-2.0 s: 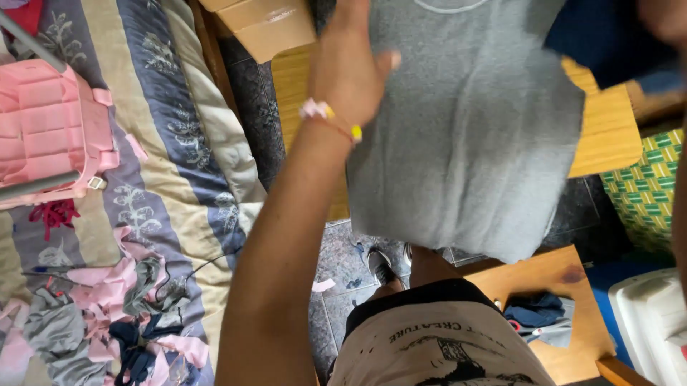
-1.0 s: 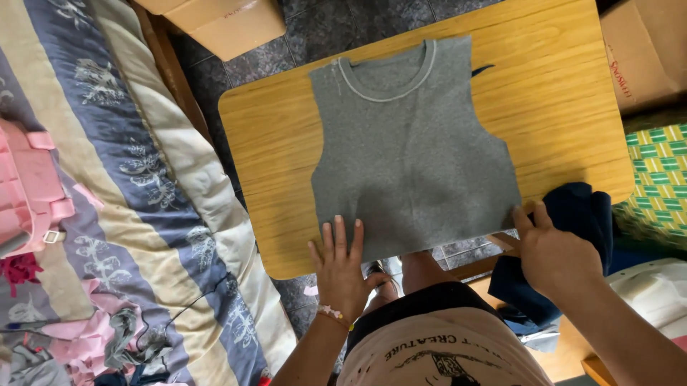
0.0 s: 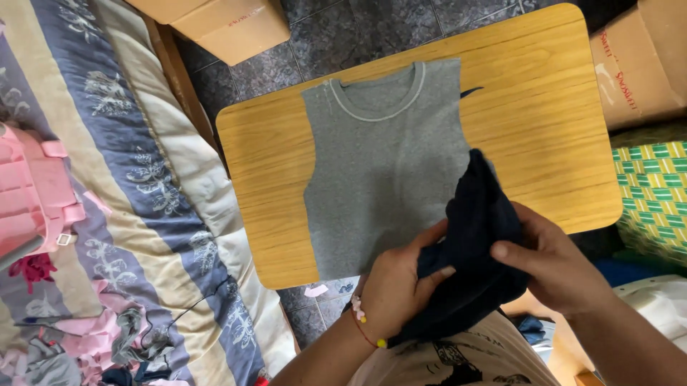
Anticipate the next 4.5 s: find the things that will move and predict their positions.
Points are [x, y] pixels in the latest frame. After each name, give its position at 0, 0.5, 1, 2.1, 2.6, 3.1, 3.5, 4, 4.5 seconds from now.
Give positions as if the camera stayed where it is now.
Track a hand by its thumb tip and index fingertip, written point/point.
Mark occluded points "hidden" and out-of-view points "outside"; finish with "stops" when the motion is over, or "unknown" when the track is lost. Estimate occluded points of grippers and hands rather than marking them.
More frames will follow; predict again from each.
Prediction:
navy sleeveless shirt: [472, 257] [429, 234] [381, 230] [349, 244] [321, 287] [257, 343] [188, 292] [147, 304] [130, 322]
left hand: [450, 266]/[450, 223] [375, 276]/[392, 233] [352, 281]/[353, 243] [389, 272]/[395, 251] [345, 320]/[332, 336] [144, 377]/[193, 356] outside outside outside
right hand: [502, 245]/[487, 208] [469, 232]/[476, 238] [459, 222]/[465, 210] [412, 257]/[417, 247] [407, 257]/[356, 235] [312, 309]/[276, 290] [296, 232]/[282, 205] [277, 189]/[274, 166] [257, 207]/[249, 200]

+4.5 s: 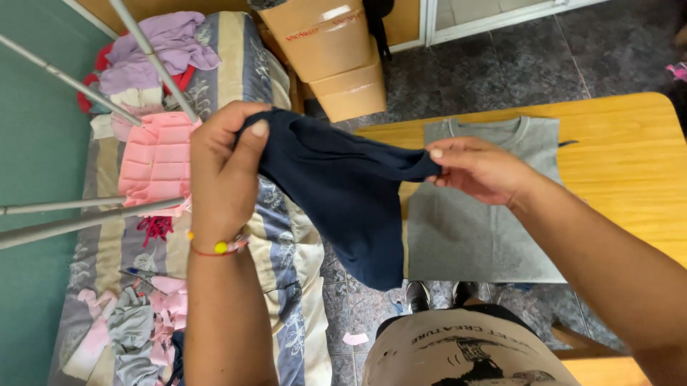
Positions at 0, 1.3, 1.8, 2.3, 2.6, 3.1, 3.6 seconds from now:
navy sleeveless shirt: [349, 198] [390, 59] [481, 170] [539, 165] [498, 189] [502, 168] [498, 172]
left hand: [262, 122]/[276, 115] outside [211, 46]/[201, 65] [406, 77]/[404, 70] [429, 107]/[429, 103] [440, 111]/[441, 108] [436, 121]/[438, 117]

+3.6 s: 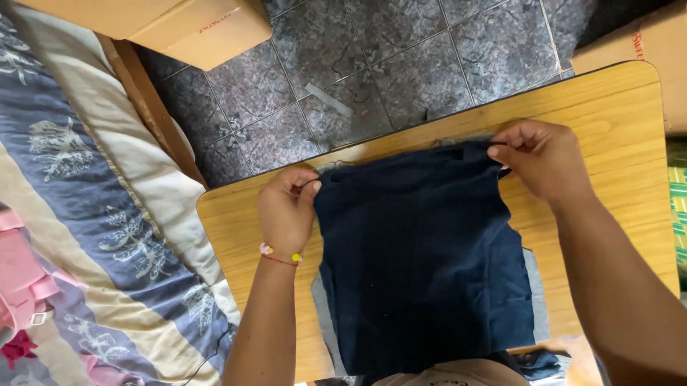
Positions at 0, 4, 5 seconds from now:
gray sleeveless shirt: [537, 298] [678, 209] [453, 182]
navy sleeveless shirt: [419, 263] outside [369, 338]
right hand: [492, 148]/[496, 144] outside [429, 380]/[424, 362]

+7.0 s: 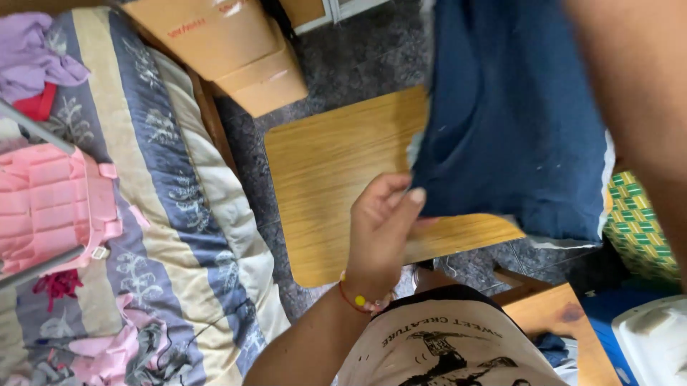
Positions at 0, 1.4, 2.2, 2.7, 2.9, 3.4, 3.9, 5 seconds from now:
gray sleeveless shirt: [606, 172] [576, 167] [574, 193] [572, 188] [574, 190] [571, 178] [575, 176] [500, 255]
navy sleeveless shirt: [515, 129] [451, 176] [439, 194] [441, 194] [442, 195] [443, 188] [441, 183] [445, 191]
left hand: [415, 193]/[415, 185] [336, 251]/[327, 250] [338, 251]/[335, 254] [335, 245]/[331, 249] [339, 246]/[327, 258] [338, 249]/[323, 259] [341, 253]/[324, 261] [338, 256]/[321, 261]
right hand: [414, 33]/[406, 31] [584, 223]/[586, 218] [555, 224]/[573, 225] [561, 225]/[579, 225] [562, 226]/[582, 226] [565, 227]/[587, 231] [572, 225]/[581, 224] [579, 215]/[584, 216]

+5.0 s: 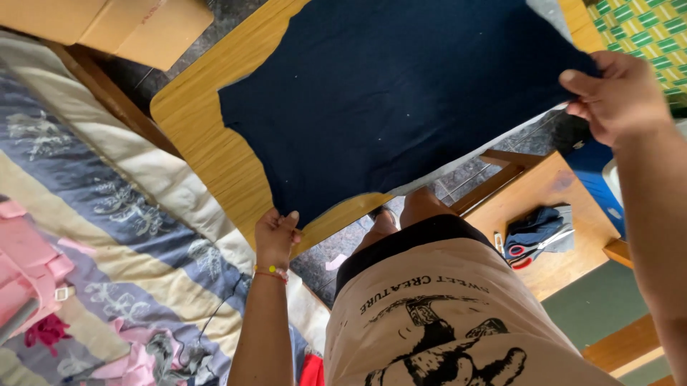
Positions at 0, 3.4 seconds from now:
gray sleeveless shirt: [472, 155] outside
navy sleeveless shirt: [392, 96] [389, 79]
left hand: [296, 212]/[278, 226] [345, 191]/[310, 150]
right hand: [562, 74]/[568, 73] [456, 90]/[473, 32]

